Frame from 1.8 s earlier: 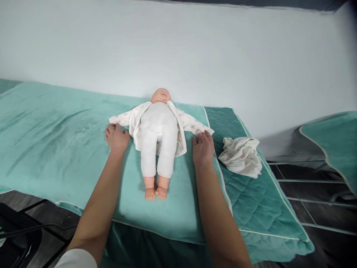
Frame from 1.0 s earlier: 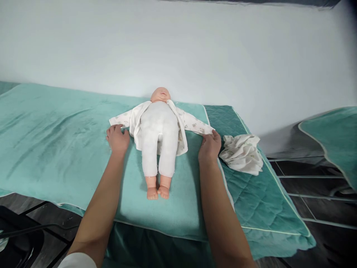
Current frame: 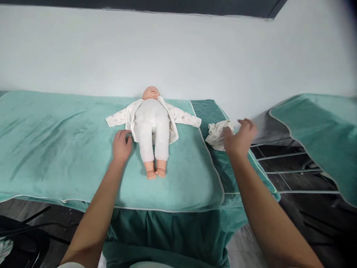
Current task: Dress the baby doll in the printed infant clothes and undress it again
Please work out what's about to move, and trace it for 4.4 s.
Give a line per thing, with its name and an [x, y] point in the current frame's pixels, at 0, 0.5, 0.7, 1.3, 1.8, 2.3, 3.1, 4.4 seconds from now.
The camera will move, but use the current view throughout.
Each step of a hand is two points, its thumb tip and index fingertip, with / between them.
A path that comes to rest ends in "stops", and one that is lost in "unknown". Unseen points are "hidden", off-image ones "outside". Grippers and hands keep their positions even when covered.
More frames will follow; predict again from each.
white printed baby pants: [218, 136] [223, 141] [224, 145] [141, 219] [164, 252] [142, 205] [155, 203] [148, 171]
left hand: [130, 136]/[132, 132] [152, 163]/[157, 159] [156, 158]/[158, 146] unknown
right hand: [223, 131]/[228, 126] [227, 128]/[233, 136] [223, 123]/[231, 127] unknown

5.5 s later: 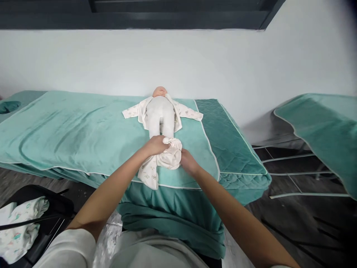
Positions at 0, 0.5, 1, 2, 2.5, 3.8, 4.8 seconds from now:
white printed baby pants: [162, 158] [166, 146] [166, 135] [162, 130] [159, 130] [162, 128] [163, 128]
baby doll: [161, 117] [164, 114] [164, 111] [164, 105] stops
left hand: [172, 146]/[170, 146] [174, 138]/[175, 133] [164, 120]/[166, 116] [165, 111]/[164, 113] [159, 109]/[155, 113] [161, 116]/[158, 118] [162, 120]/[160, 119]

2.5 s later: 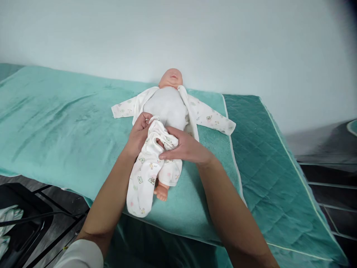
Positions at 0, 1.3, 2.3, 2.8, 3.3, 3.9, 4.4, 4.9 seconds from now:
white printed baby pants: [154, 159] [160, 154] [164, 152] [163, 163] [167, 177] [161, 181] [163, 175] [153, 166]
baby doll: [167, 115] [163, 119] [163, 119] [163, 119] [161, 127] [162, 127] [163, 126] [164, 124]
left hand: [159, 120]/[153, 123] [162, 133]/[157, 131] [162, 138]/[160, 133] [157, 161]/[150, 158] [160, 196]/[156, 193] [136, 193]/[140, 189] [138, 180]/[140, 178] [136, 141]/[135, 138]
right hand: [158, 158]/[157, 140] [163, 133]/[160, 125] [161, 136]/[160, 129] [162, 151]/[163, 146] [160, 154]/[156, 155] [162, 159]/[157, 159] [162, 157]/[159, 161] [153, 165]/[155, 157]

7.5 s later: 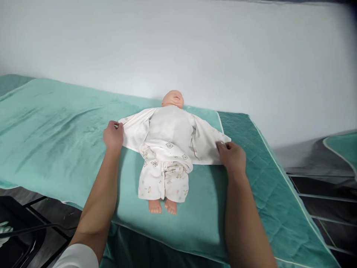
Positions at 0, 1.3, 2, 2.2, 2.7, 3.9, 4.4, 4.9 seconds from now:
white printed baby pants: [165, 170] [164, 176] [166, 157] [168, 158] [169, 160] [171, 158] [168, 158] [168, 158]
white printed baby shirt: [202, 137] [202, 127] stops
left hand: [120, 125]/[119, 127] [158, 157]/[160, 156] [152, 116]/[152, 118] [158, 119]/[157, 121] [153, 128]/[152, 128] [158, 126]/[162, 126] stops
right hand: [219, 143]/[221, 150] [169, 164]/[176, 165] [192, 138]/[195, 137] [192, 136]/[196, 135] [194, 130]/[193, 129] [185, 138]/[186, 131] [186, 138]/[186, 134] [181, 139]/[182, 130]

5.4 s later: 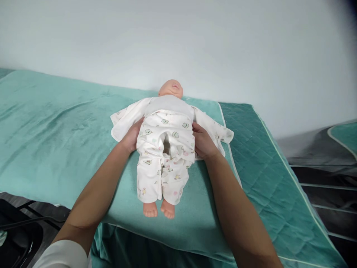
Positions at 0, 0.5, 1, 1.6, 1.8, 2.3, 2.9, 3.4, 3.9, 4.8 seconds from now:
left hand: [151, 119]/[156, 118] [152, 120]/[154, 123] [142, 119]/[141, 122] [141, 117]/[138, 121] [144, 116]/[141, 121] [144, 118]/[143, 121] [151, 107]/[151, 110] [150, 113]/[145, 120] [155, 115]/[153, 121] [153, 117]/[154, 118]
right hand: [182, 131]/[181, 125] [179, 135]/[178, 125] [181, 134]/[181, 128] [186, 137]/[188, 133] [187, 137]/[189, 134] [190, 132]/[190, 129] [184, 117]/[189, 122] [185, 125]/[190, 126] [179, 129]/[178, 125] [183, 127]/[181, 123]

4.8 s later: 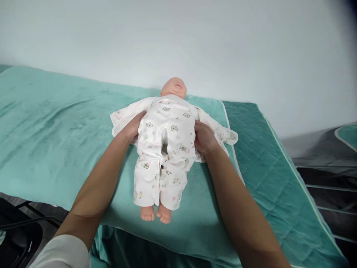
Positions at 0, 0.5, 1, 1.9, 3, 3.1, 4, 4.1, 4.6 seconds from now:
left hand: [154, 116]/[155, 117] [153, 113]/[155, 117] [157, 123]/[160, 118] [157, 123]/[154, 125] [148, 113]/[149, 111] [147, 110]/[148, 108] [158, 99]/[157, 102] stops
right hand: [185, 127]/[183, 122] [179, 130]/[181, 122] [180, 127]/[180, 120] [182, 124]/[183, 124] [194, 120]/[192, 118] [196, 119]/[194, 117] [180, 108]/[181, 109] [177, 106]/[179, 106] [181, 105]/[182, 111]

